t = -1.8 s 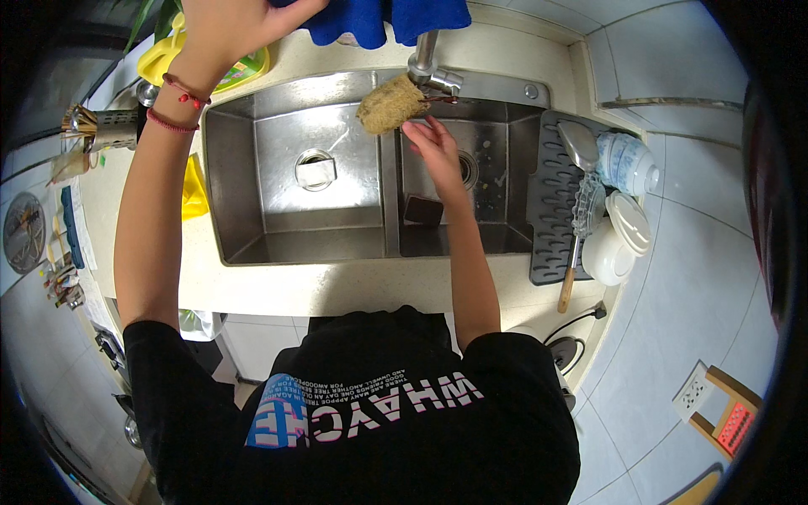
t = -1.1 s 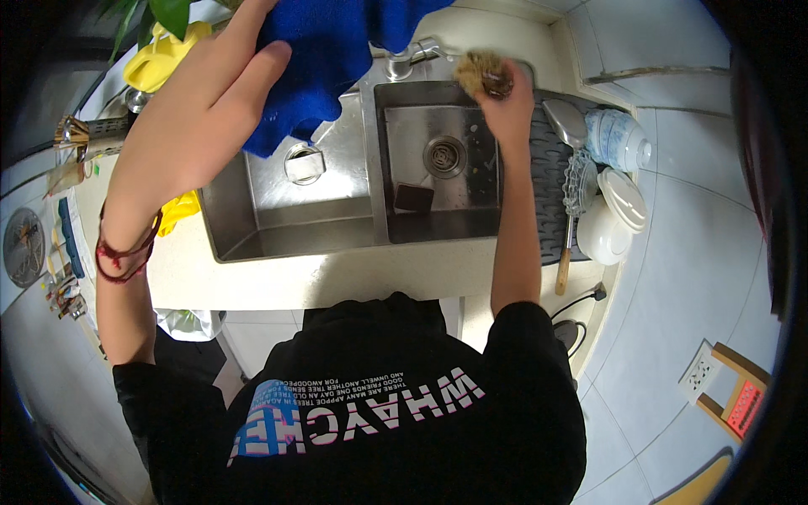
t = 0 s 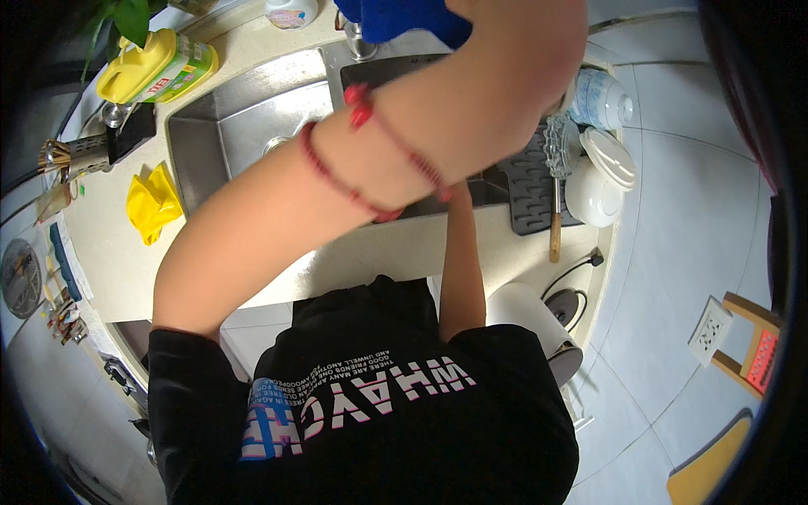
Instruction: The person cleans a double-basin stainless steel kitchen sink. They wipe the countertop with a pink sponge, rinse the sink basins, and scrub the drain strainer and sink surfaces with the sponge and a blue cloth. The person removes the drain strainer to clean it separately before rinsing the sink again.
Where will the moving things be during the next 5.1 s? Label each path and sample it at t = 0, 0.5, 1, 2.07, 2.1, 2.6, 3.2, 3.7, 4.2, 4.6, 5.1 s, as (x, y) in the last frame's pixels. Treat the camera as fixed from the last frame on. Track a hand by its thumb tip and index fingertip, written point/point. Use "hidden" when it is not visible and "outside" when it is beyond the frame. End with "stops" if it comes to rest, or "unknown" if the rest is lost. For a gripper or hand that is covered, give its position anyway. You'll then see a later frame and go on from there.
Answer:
pink sponge with dark scouring side: (392, 176) (392, 176) (388, 113) (437, 76) (439, 76) (444, 74) (447, 114) (460, 165) (421, 200) (426, 171) (401, 161)
blue cloth: (401, 18) (508, 52) stops
steel swivel faucet: (361, 40) (563, 89) stops
left hand: outside (336, 165)/(348, 148) (306, 237)/(296, 222) (295, 230)/(294, 237) stops
right hand: (417, 143)/(423, 137) (394, 171)/(396, 140) (394, 128)/(389, 101) (437, 74)/(448, 64) (449, 71)/(462, 63) (448, 68)/(457, 66) (457, 126)/(457, 116) (468, 165)/(470, 159) (419, 201)/(424, 196) (438, 171)/(433, 158) (416, 170)/(407, 165)

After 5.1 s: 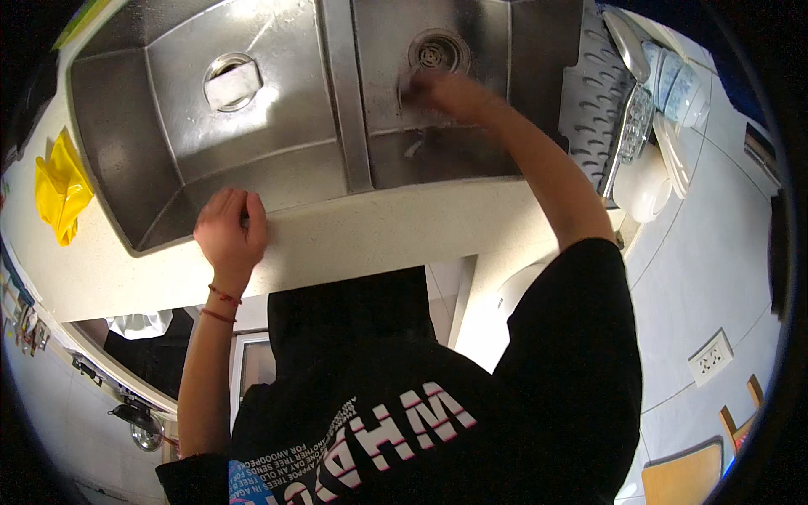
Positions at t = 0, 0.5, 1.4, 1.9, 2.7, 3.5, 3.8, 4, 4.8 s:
pink sponge with dark scouring side: (410, 91) (426, 137) hidden hidden hidden hidden hidden (528, 105) (373, 11)
right hand: (422, 104)/(410, 95) (414, 145)/(414, 138) (521, 161)/(528, 154) (528, 153)/(528, 143) (560, 92)/(557, 82) (548, 123)/(543, 113) (535, 81)/(536, 81) (514, 108)/(515, 103) (369, 21)/(369, 4)

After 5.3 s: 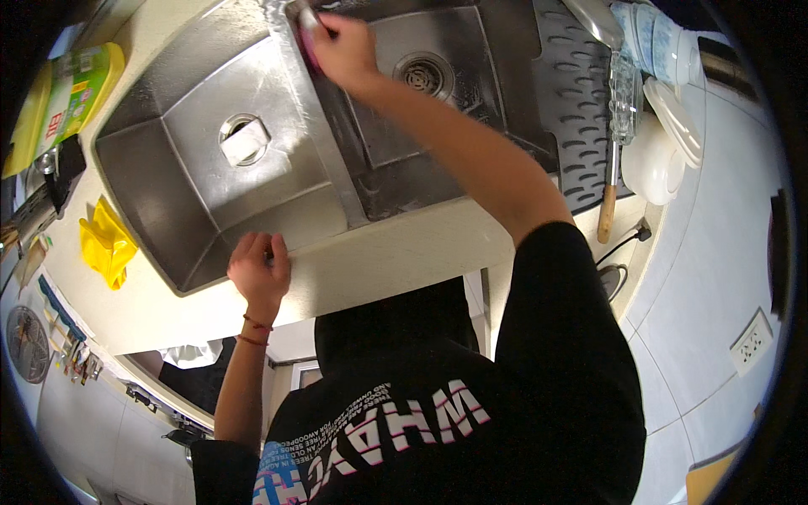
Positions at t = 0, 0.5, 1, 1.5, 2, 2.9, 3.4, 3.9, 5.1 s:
pink sponge with dark scouring side: (309, 35) (361, 191) (313, 107) (401, 23) outside (467, 38) (465, 23) (378, 135) (450, 62)
left hand: (274, 236)/(273, 247) (270, 232)/(269, 247) (268, 231)/(267, 245) (285, 233)/(280, 240) (289, 241)/(279, 252) stops
right hand: (312, 30)/(318, 33) (322, 109)/(331, 114) (308, 85)/(317, 95) (403, 17)/(414, 8) outside (478, 50)/(485, 47) (454, 37)/(462, 24) (396, 144)/(378, 140) (450, 61)/(464, 54)

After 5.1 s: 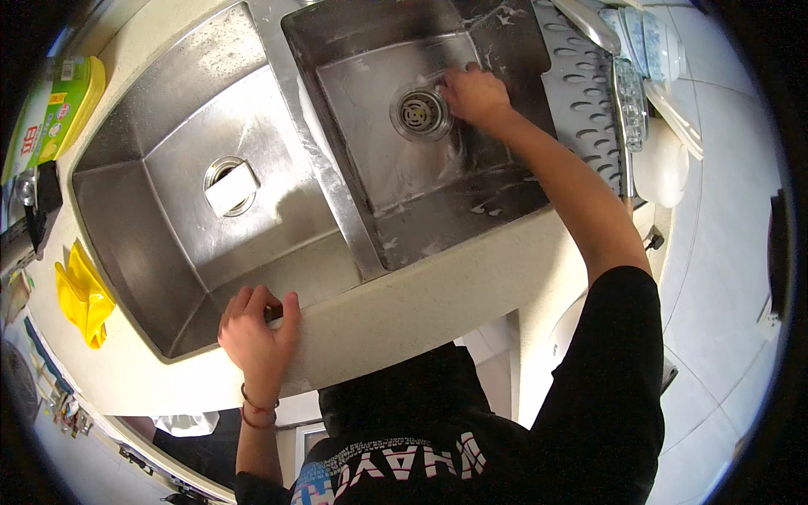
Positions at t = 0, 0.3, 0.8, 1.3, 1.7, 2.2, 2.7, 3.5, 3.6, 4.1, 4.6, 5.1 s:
pink sponge with dark scouring side: (447, 91) (462, 107) (427, 135) (414, 108) (349, 95) (384, 69) (384, 69) (384, 69) (384, 69) (369, 60) (408, 92) (450, 74)
round metal drain strainer: (419, 114) (419, 114) (419, 114) (419, 114) (419, 114) (419, 114) (421, 110) (364, 122) (377, 125) (381, 127) (381, 127) (388, 127)
left hand: (289, 294)/(274, 313) (289, 296)/(274, 315) (289, 294)/(274, 311) (295, 295)/(277, 315) (292, 296)/(274, 317) (293, 294)/(275, 315) (294, 295)/(276, 315) (290, 294)/(273, 312) (294, 295)/(276, 315) (288, 297)/(273, 315) (290, 300)/(284, 294) (368, 144)/(384, 99)
right hand: (448, 89)/(460, 80) (458, 105)/(472, 92) (415, 125)/(412, 123) (428, 117)/(426, 111) (396, 71)/(393, 77) (417, 113)/(420, 103) (421, 109)/(418, 105) (391, 119)/(388, 118) (402, 120)/(402, 119) (369, 67)/(369, 40) (403, 80)/(393, 68) (460, 58)/(440, 50)

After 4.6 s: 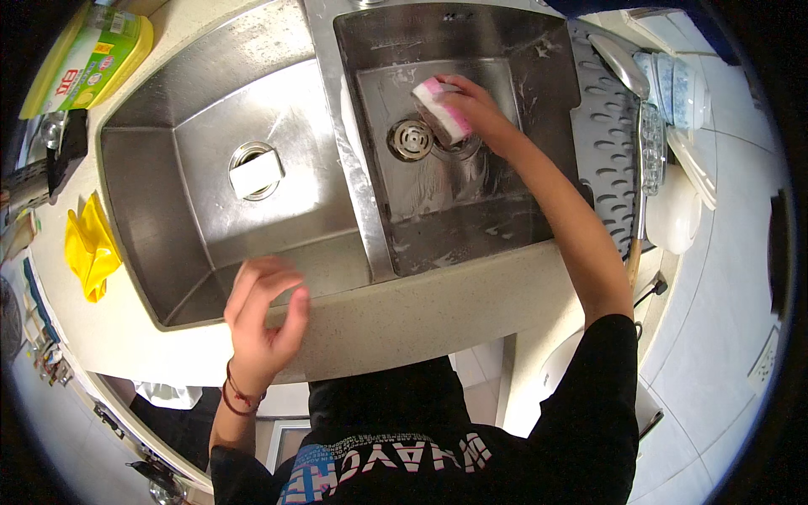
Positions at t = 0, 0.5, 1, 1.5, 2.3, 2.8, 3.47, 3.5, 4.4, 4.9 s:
pink sponge with dark scouring side: (441, 110) (484, 99) (471, 83) (472, 96) (436, 100) (541, 152) (521, 200) (522, 200) (427, 226) (462, 219)
round metal drain strainer: (409, 140) (417, 140) (403, 127) (400, 110) (410, 103) (480, 156) (370, 167) (377, 169) (410, 174) (417, 170)
left hand: (299, 287)/(295, 281) (396, 153)/(417, 113) (385, 145)/(413, 114) (413, 125)/(392, 92) (428, 118)/(395, 93) (502, 202)/(469, 119) (291, 138)/(400, 131) (294, 133)/(404, 129) (381, 128)/(443, 135) (382, 115)/(445, 124)
right hand: (439, 97)/(430, 84) (496, 85)/(478, 74) (481, 65)/(469, 65) (471, 106)/(482, 83) (436, 95)/(435, 86) (567, 156)/(558, 135) (561, 204)/(551, 174) (559, 204)/(551, 173) (425, 275)/(414, 261) (447, 267)/(454, 250)

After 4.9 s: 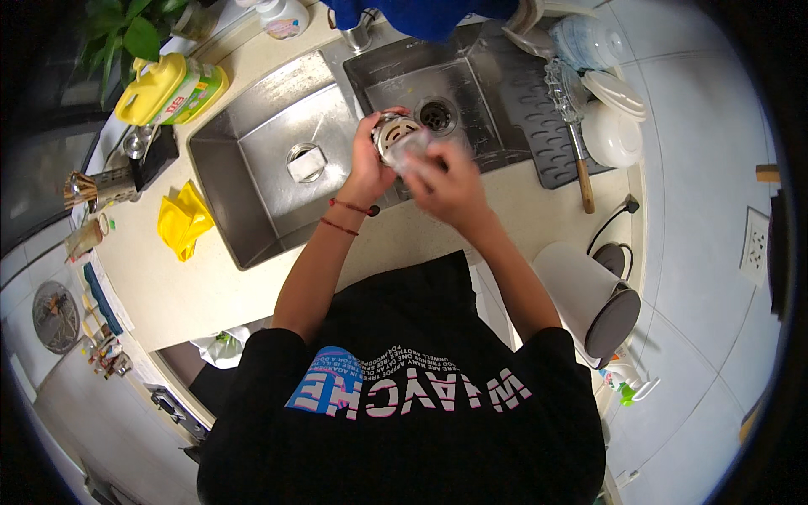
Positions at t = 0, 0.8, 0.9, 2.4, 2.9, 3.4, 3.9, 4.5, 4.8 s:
pink sponge with dark scouring side: (417, 151) (439, 134) (404, 147) (460, 137) (409, 160) (412, 165) (403, 178) (459, 144) (489, 181)
round metal drain strainer: (396, 136) (392, 138) (395, 131) (391, 149) (397, 159) (409, 157) (399, 180) (373, 147) (381, 144)
left hand: (372, 112)/(404, 110) (367, 110)/(399, 108) (373, 109)/(405, 109) (417, 182)/(380, 113) (419, 182)/(406, 125) (419, 169)/(417, 131) (411, 193)/(402, 155) (397, 169)/(374, 127) (400, 169)/(377, 122)
right hand: (411, 174)/(406, 159) (425, 142)/(424, 130) (407, 165)/(405, 154) (480, 130)/(468, 106) (412, 201)/(403, 178) (404, 163)/(408, 154) (401, 189)/(398, 184) (467, 139)/(470, 133) (505, 172)/(496, 167)

